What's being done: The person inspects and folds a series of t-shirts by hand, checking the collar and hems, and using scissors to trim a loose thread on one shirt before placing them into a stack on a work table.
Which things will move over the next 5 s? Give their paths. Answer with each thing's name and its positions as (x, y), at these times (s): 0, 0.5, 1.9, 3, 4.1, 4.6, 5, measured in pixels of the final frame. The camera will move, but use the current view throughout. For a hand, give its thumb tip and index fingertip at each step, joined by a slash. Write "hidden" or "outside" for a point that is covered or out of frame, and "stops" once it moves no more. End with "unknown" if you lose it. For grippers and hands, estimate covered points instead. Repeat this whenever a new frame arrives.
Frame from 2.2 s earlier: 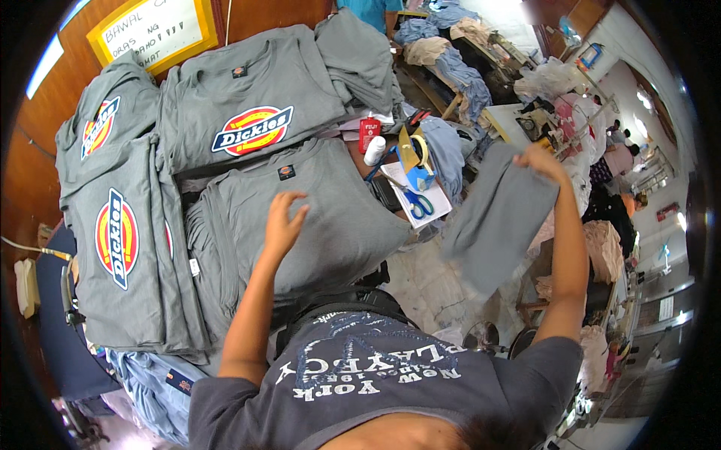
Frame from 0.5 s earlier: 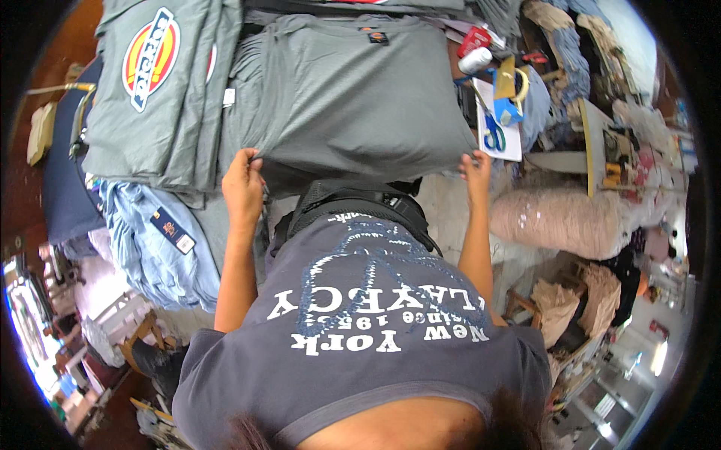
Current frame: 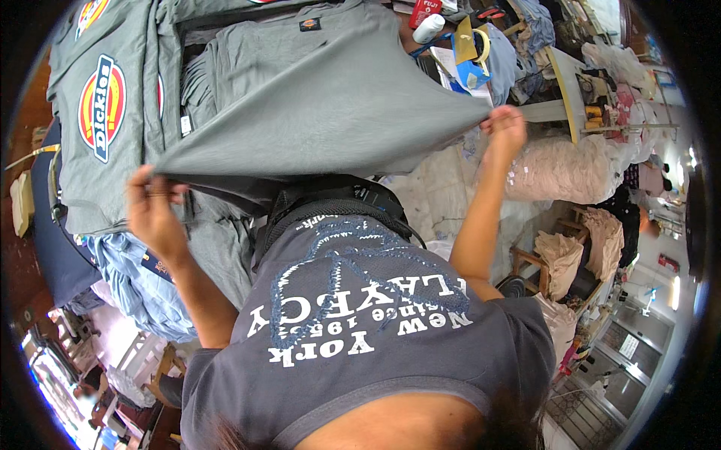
gray t-shirt: (338, 112) (285, 93) (270, 95) (260, 79) (270, 80) (271, 73) (278, 66)
left hand: (153, 177)/(152, 168) (124, 7)/(101, 8) (180, 181)/(172, 175) (181, 156)/(189, 153) (261, 159)/(267, 140) (213, 148)/(209, 137) (218, 150)/(213, 143)
right hand: (491, 108)/(500, 106) outside (429, 139)/(426, 124) (448, 81)/(449, 75) (369, 116)/(362, 102) (359, 97)/(355, 79) (357, 93)/(361, 83)

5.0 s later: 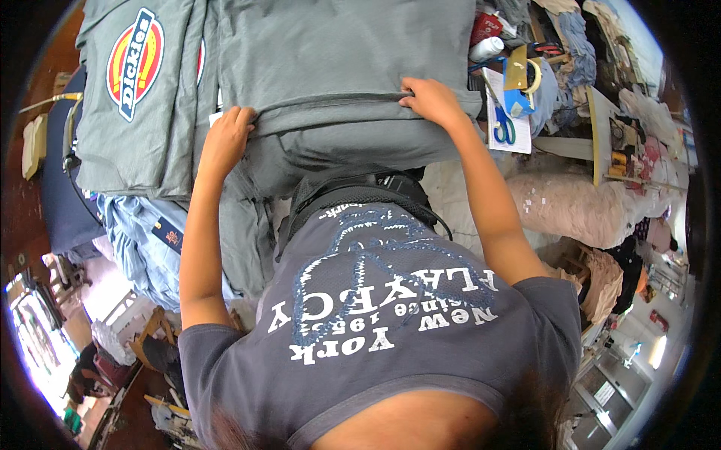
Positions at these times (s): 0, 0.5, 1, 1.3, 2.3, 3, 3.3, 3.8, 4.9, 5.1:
gray t-shirt: (344, 58) (347, 35) (317, 38) (316, 40) (327, 43) (325, 45) (322, 49) (324, 51) (318, 19) (314, 20)
blue-handled scissors: (500, 116) (500, 116) (495, 112) (508, 127) (410, 131) (405, 129) (401, 126) (401, 129) (499, 114) (499, 114)
left hand: (255, 126)/(251, 119) (367, 95)/(365, 105) (358, 112)/(354, 112) (373, 116)/(365, 109) (372, 118)/(363, 106) (368, 111)/(359, 104) (363, 113)/(353, 105) (364, 115)/(355, 106) (320, 97)/(312, 98) (320, 98)/(312, 98)
right hand: (406, 99)/(411, 90) (224, 1)/outside (500, 127)/(505, 112) (505, 139)/(515, 128) (409, 158)/(416, 124) (408, 158)/(414, 125) (401, 154)/(409, 121) (402, 157)/(409, 125) (536, 98)/(527, 98) (535, 106)/(528, 103)

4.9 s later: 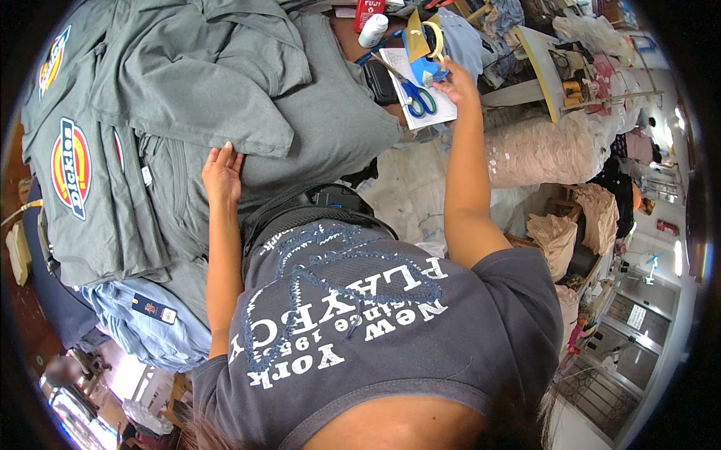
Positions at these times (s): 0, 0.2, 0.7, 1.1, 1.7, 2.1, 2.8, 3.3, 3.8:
gray t-shirt: (203, 73) (199, 75) (202, 89) (211, 93) (209, 92) (203, 88) (204, 85) (214, 85) (207, 143)
small piece of masking tape: hidden hidden (442, 79) (338, 83) (247, 132) stops
left hand: (229, 144)/(224, 147) (229, 145)/(223, 147) (228, 142)/(227, 145) (232, 138)/(232, 139) (234, 140)/(233, 141) (235, 139)/(234, 139) (219, 134)/(218, 118) (227, 112)/(218, 106) (203, 225)/(209, 211)
right hand: (450, 56)/(442, 60) (451, 65)/(445, 66) (445, 81)/(447, 84) (338, 90)/(342, 78) (242, 131)/(247, 104) (244, 129)/(259, 111) (269, 134)/(273, 128) (276, 119)/(280, 120) (341, 195)/(332, 193)

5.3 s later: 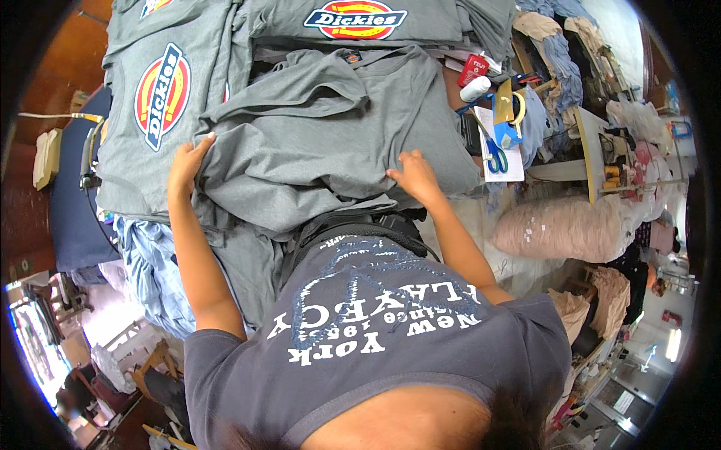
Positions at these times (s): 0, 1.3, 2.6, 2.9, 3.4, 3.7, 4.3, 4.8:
gray t-shirt: (295, 146) (423, 111) (593, 241) (520, 196) (605, 101) outside (497, 35) (497, 35)
gray t-shirt: (411, 118) (411, 118) (411, 118) (411, 118) (411, 118) (411, 118) (365, 132) (378, 136)
left hand: (212, 135)/(213, 152) (210, 29)/(214, 15) (560, 130)/(570, 123) (559, 152)/(569, 139) (298, 155)/(296, 146) (272, 198)/(265, 186) (277, 193)/(270, 193) (289, 191)/(287, 184)
right hand: (388, 171)/(405, 164) (570, 71)/(573, 60) (604, 151)/(592, 109) (543, 216)/(542, 187) (617, 75)/(618, 77) (481, 2)/outside (463, 176)/(470, 169) (463, 176)/(474, 170)

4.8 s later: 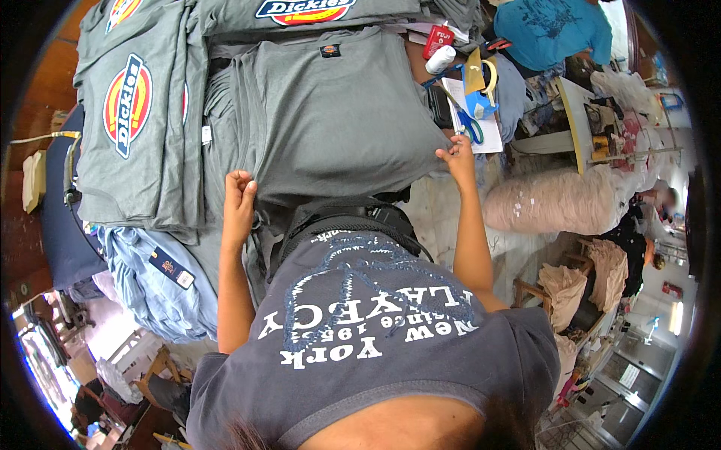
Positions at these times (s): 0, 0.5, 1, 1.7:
gray t-shirt: (344, 118) (325, 148) (304, 108) (291, 111)
left hand: (252, 182)/(250, 176) (170, 176)/(154, 151) (109, 45)/(101, 37) (214, 190)/(205, 186)
right hand: (438, 152)/(449, 145) (497, 126)/(504, 120) (525, 19)/(524, 9) (414, 148)/(416, 146)

